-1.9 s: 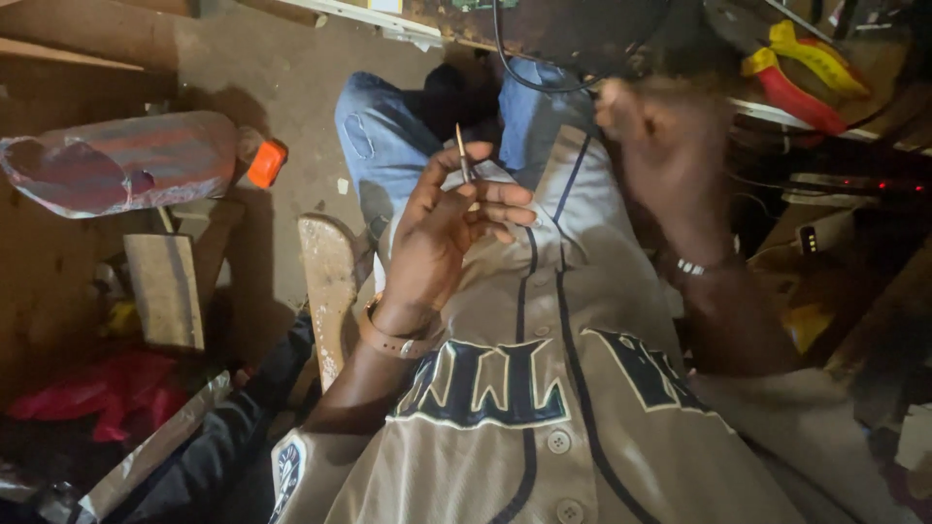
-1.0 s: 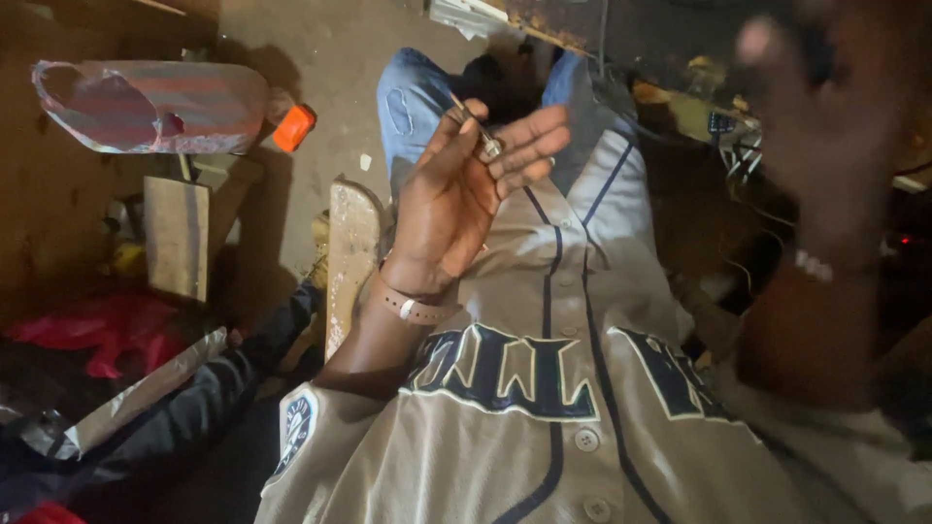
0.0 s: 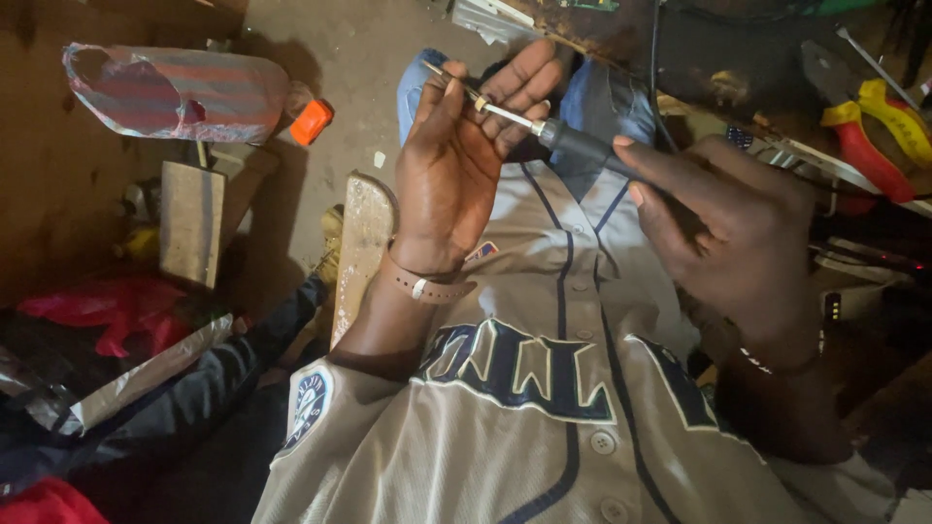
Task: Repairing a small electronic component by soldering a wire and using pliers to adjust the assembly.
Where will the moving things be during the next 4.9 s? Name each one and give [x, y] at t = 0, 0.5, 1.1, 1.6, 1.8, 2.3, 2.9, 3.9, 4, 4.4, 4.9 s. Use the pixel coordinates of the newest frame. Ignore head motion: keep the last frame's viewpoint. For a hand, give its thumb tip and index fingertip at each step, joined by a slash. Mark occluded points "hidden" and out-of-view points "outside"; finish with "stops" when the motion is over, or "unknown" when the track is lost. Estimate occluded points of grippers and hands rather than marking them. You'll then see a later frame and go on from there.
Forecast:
black-handled soldering iron: [574, 143] [566, 138] [581, 140] [597, 109] [585, 105] [647, 198] [637, 218] [636, 245] [635, 245] [651, 247] [658, 253]
metal soldering tip with sleeve and nut: [457, 84] [470, 88] [498, 94] [562, 14] [608, 29] [729, 132] [732, 164] [668, 234] [668, 234] [689, 241] [703, 250]
left hand: [453, 85]/[467, 83] [463, 90]/[483, 82] [479, 102]/[506, 61] [567, 130]/[561, 43] [586, 131]/[589, 49] [644, 217]/[668, 164] [672, 231]/[668, 174] [679, 248]/[662, 241] [681, 252]/[660, 239] [675, 269]/[661, 213] [683, 273]/[668, 234]
right hand: [639, 183]/[628, 140] [627, 185]/[623, 145] [646, 187]/[650, 152] [607, 215]/[629, 166] [640, 224]/[610, 202] [733, 132]/[708, 110] [705, 168]/[723, 156] [746, 256]/[703, 208] [744, 235]/[705, 202] [737, 255]/[708, 229] [701, 239]/[710, 232]

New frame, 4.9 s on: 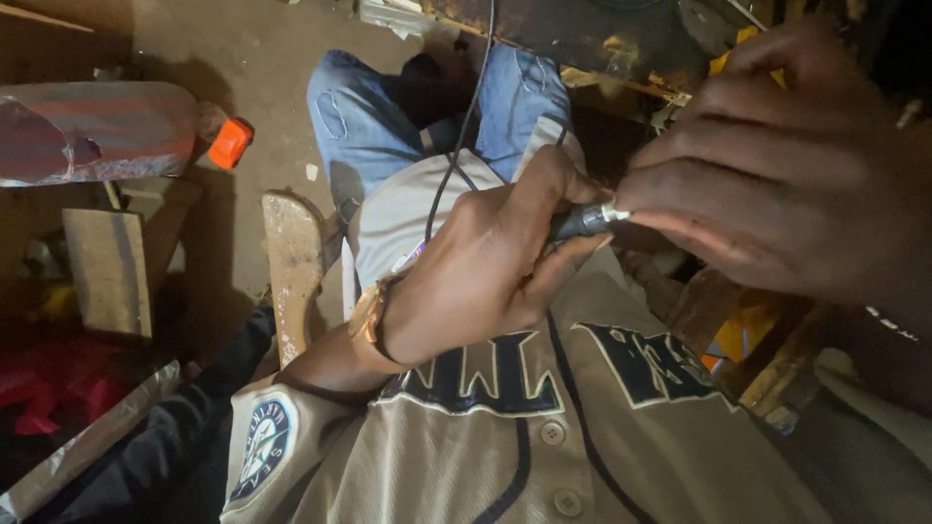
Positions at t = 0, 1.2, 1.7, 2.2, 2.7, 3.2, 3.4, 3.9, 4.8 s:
black-handled soldering iron: [577, 223] [580, 221] [587, 220] [586, 256] [578, 281] [586, 311] [586, 311] [583, 315] [580, 315]
metal soldering tip with sleeve and nut: [619, 213] [701, 165] [689, 161] [655, 203] [614, 203] [632, 231] [635, 232] [629, 228] [625, 224]
left hand: [602, 239]/[581, 202] [618, 238]/[590, 199] [620, 230]/[617, 193] [628, 250]/[594, 252] [549, 217]/[595, 239] [620, 289]/[595, 271] [621, 288]/[595, 276] [621, 279]/[588, 267] [600, 272]/[594, 276]
right hand: [614, 202]/[623, 193] [790, 165]/[725, 122] [686, 168]/[675, 152] [650, 215]/[640, 197] [602, 212]/[598, 204] [615, 248]/[615, 241] [624, 253]/[617, 244] [618, 244]/[627, 219] [616, 238]/[626, 216]

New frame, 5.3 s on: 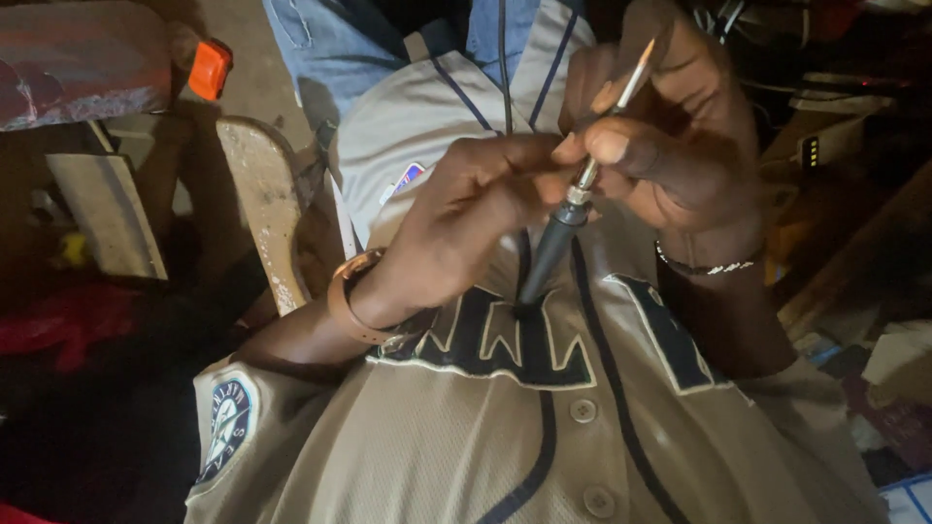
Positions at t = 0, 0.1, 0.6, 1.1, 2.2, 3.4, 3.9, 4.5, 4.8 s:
black-handled soldering iron: [561, 233] [553, 248] [554, 242] [554, 259] [543, 227] [542, 224] [520, 231] [496, 216] [477, 231]
metal soldering tip with sleeve and nut: [610, 124] [608, 121] [612, 125] [618, 146] [569, 121] [550, 126] [534, 128] [517, 107] [513, 117]
red and yellow pliers: outside outside outside outside outside hidden hidden [700, 162] [638, 170]
left hand: [553, 195]/[596, 188] [599, 196]/[566, 187] [597, 197]/[572, 203] [597, 215]/[603, 210] [578, 78]/[590, 141] [557, 97]/[574, 153] [538, 96]/[559, 153] [513, 79]/[549, 142] [505, 86]/[538, 164]
right hand: [596, 135]/[615, 101] [591, 136]/[614, 102] [593, 142]/[620, 106] [605, 166]/[622, 122] [578, 178]/[515, 201] [664, 15]/[667, 34] [546, 37]/[560, 30] [705, 222]/[674, 200] [638, 214]/[600, 184]

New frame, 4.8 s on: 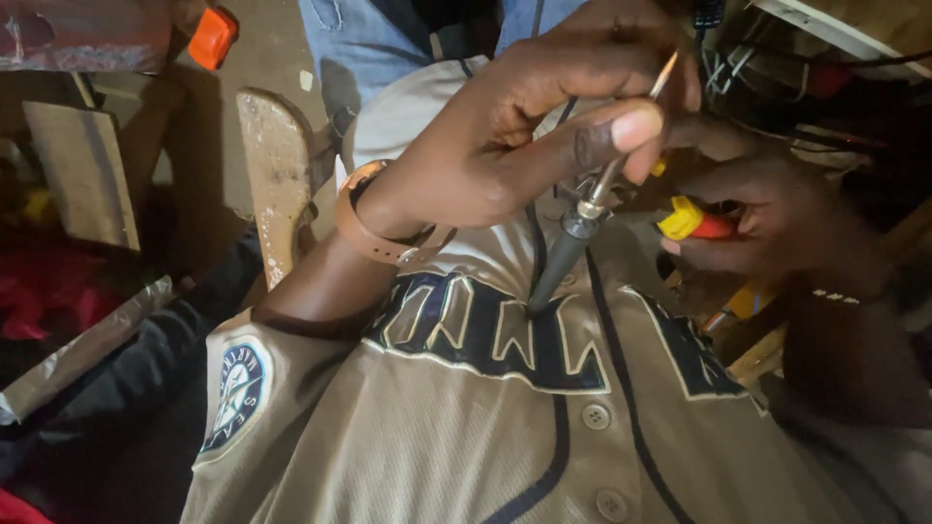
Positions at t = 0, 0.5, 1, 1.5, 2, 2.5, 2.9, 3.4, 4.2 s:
black-handled soldering iron: [572, 242] [577, 248] [582, 251] [578, 244] [576, 248] [575, 248] [579, 246] [585, 239] [637, 132]
metal soldering tip with sleeve and nut: [629, 140] [637, 165] [650, 168] [634, 155] [639, 153] [637, 156] [642, 154] [650, 141] [766, 39]
red and yellow pliers: [673, 199] [684, 205] [700, 221] [694, 219] [697, 218] [693, 218] [695, 217] [691, 209] [719, 144]
left hand: [651, 112]/[629, 185] [643, 145]/[642, 207] [667, 148]/[672, 203] [645, 137]/[648, 201] [634, 162]/[696, 160] [642, 170]/[667, 171] [651, 172]/[673, 168] [625, 168]/[663, 105] [617, 134]/[626, 193]
right hand: [663, 241]/[631, 208] [667, 227]/[691, 212] [685, 253]/[660, 214] [697, 252]/[673, 236] [690, 257]/[672, 226] [689, 255]/[695, 244] [691, 263]/[681, 244] [685, 259]/[643, 213] [696, 202]/[669, 187]

